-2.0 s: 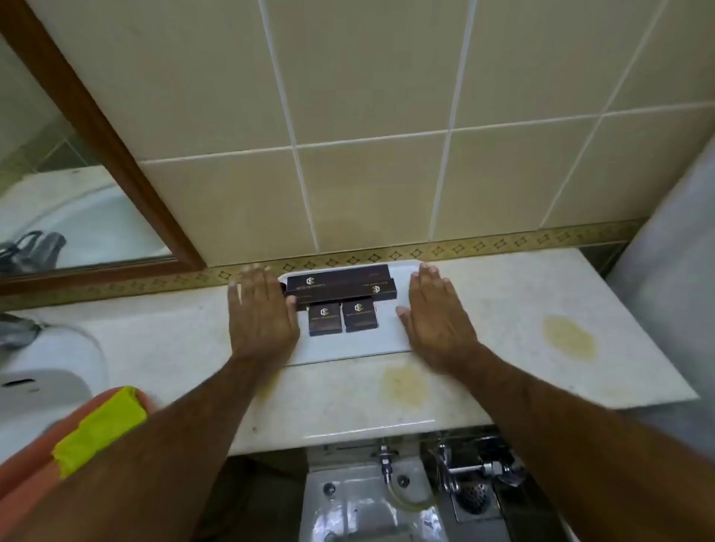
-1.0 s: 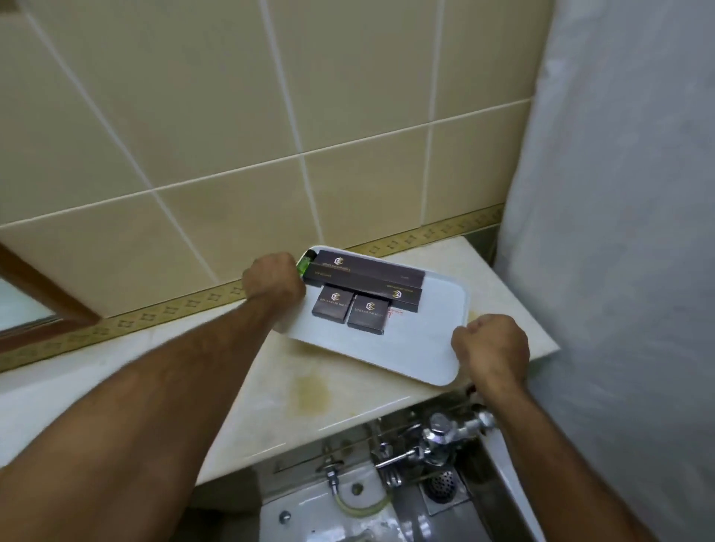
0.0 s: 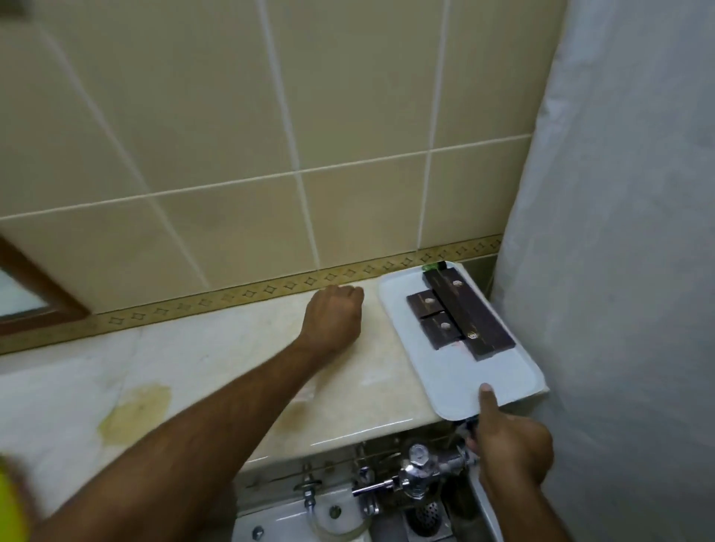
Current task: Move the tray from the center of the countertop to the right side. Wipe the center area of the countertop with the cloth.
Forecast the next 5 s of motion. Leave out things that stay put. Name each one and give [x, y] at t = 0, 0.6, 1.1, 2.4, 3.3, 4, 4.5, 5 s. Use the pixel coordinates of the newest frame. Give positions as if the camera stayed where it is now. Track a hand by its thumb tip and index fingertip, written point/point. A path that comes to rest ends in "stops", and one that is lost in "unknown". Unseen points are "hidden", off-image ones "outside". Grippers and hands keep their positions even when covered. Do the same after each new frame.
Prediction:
yellow cloth: [9, 505] outside outside [112, 450] [179, 426] [332, 339] [277, 394] [201, 457]
left hand: [346, 309]/[349, 308] outside outside [34, 432]/outside [37, 441]/outside [45, 444]/[5, 425] [45, 443]/[9, 422] [39, 437]/[5, 423]
right hand: [488, 386]/[469, 429] outside outside [68, 436]/[79, 399] [118, 432]/[144, 390] [303, 340]/[310, 315] [235, 391]/[255, 356] [168, 482]/[154, 450]

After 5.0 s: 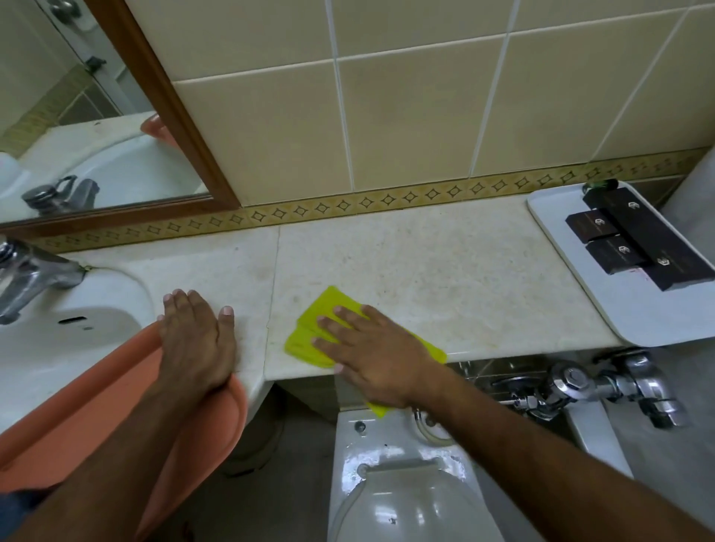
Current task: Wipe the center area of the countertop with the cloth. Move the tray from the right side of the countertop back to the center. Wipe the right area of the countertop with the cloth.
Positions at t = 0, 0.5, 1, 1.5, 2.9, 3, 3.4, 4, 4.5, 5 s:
white tray with toiletry boxes: [629, 262] [629, 262] [629, 262] [629, 262] [460, 251] [438, 250] [416, 248] stops
yellow cloth: [360, 349] [517, 308] [309, 312] [284, 320] [289, 307] [289, 307] [291, 320] [356, 316] [620, 265] [573, 259]
left hand: [223, 310]/[188, 295] [224, 312]/[190, 296] [223, 311]/[190, 294] [265, 280]/[227, 270] [365, 271]/[360, 274] [350, 283]/[344, 286] [305, 265]/[300, 270] [339, 289]/[337, 284] [584, 214]/[577, 198] [506, 236]/[490, 211]
right hand: [340, 365]/[319, 336] [485, 296]/[493, 268] [274, 310]/[283, 275] [377, 312]/[372, 308] [557, 251]/[567, 265] [527, 241]/[536, 250] [501, 224]/[516, 239] [457, 399]/[477, 321] [613, 279]/[610, 281] [521, 254]/[515, 230]

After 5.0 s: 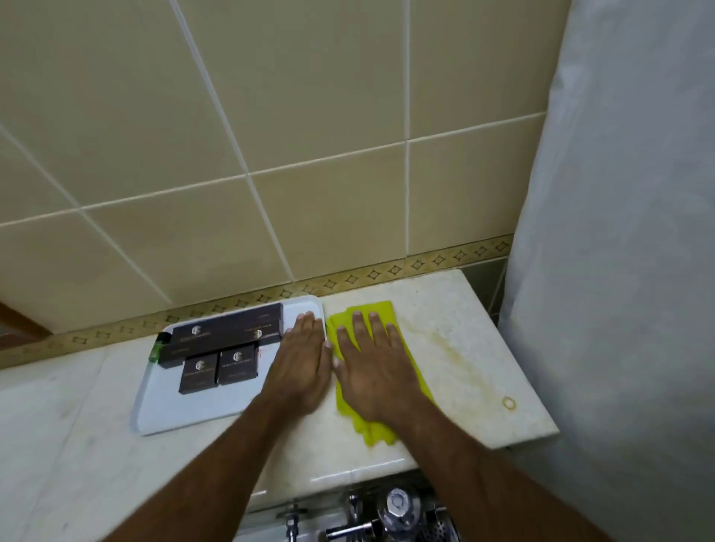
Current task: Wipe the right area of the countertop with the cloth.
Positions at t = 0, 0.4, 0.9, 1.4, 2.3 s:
yellow cloth: [378, 369] [464, 343] [377, 461] [452, 432] outside
left hand: [325, 343]/[317, 315] [327, 344]/[317, 316] [326, 343]/[318, 318] [320, 338]/[313, 315] [35, 462]/[38, 463]
right hand: [339, 363]/[344, 332] [439, 330]/[442, 305] [342, 474]/[340, 424] [426, 428]/[444, 395] [22, 519]/[24, 477]

